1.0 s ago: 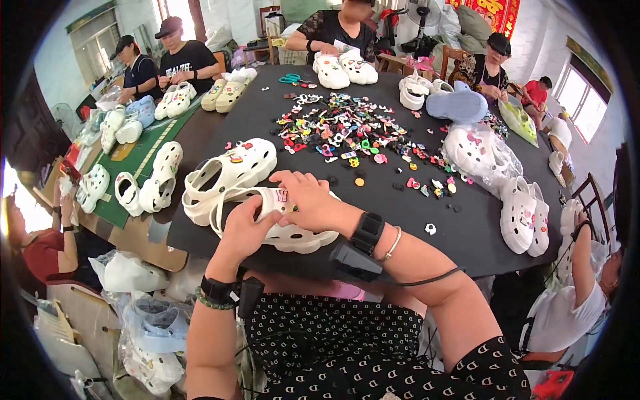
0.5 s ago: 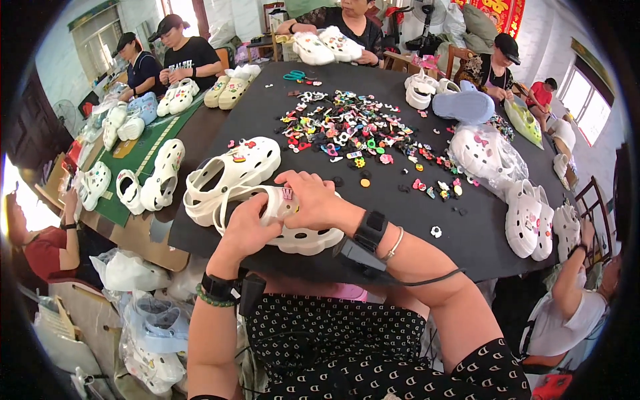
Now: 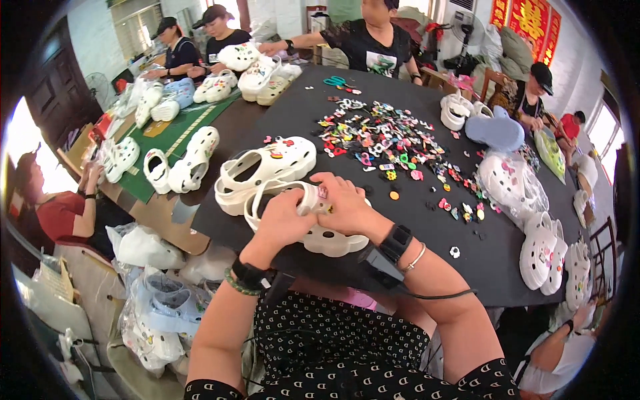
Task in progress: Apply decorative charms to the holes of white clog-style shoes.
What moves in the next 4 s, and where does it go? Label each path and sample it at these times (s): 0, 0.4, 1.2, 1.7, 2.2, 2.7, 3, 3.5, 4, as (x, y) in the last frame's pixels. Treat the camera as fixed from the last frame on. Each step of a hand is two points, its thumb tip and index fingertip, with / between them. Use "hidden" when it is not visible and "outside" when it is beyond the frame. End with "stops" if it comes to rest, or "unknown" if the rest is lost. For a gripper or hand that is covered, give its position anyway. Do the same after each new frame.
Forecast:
white clog with pink and green charms: (310, 218) (311, 216) (311, 216) (311, 216) (311, 216) (298, 221) (270, 230) (274, 224) (274, 224)
white clog with rainbow and red charms: (266, 168) (266, 168) (266, 168) (266, 168) (273, 165) (289, 138) (359, 178) (359, 201) (348, 203)
left hand: (311, 216)/(306, 200) (304, 230)/(288, 201) (353, 301)/(357, 251) (274, 164)/(260, 155) (284, 156)/(264, 165) (301, 148)/(290, 159) (363, 184)/(345, 190) (378, 207)/(358, 204) (354, 213)/(337, 209)
right hand: (319, 219)/(315, 182) (320, 255)/(308, 228) (337, 297)/(322, 273) (377, 266)/(381, 240) (362, 264)/(381, 218) (336, 258)/(346, 206) (317, 273)/(321, 226) (363, 284)/(360, 269) (425, 247)/(423, 240)

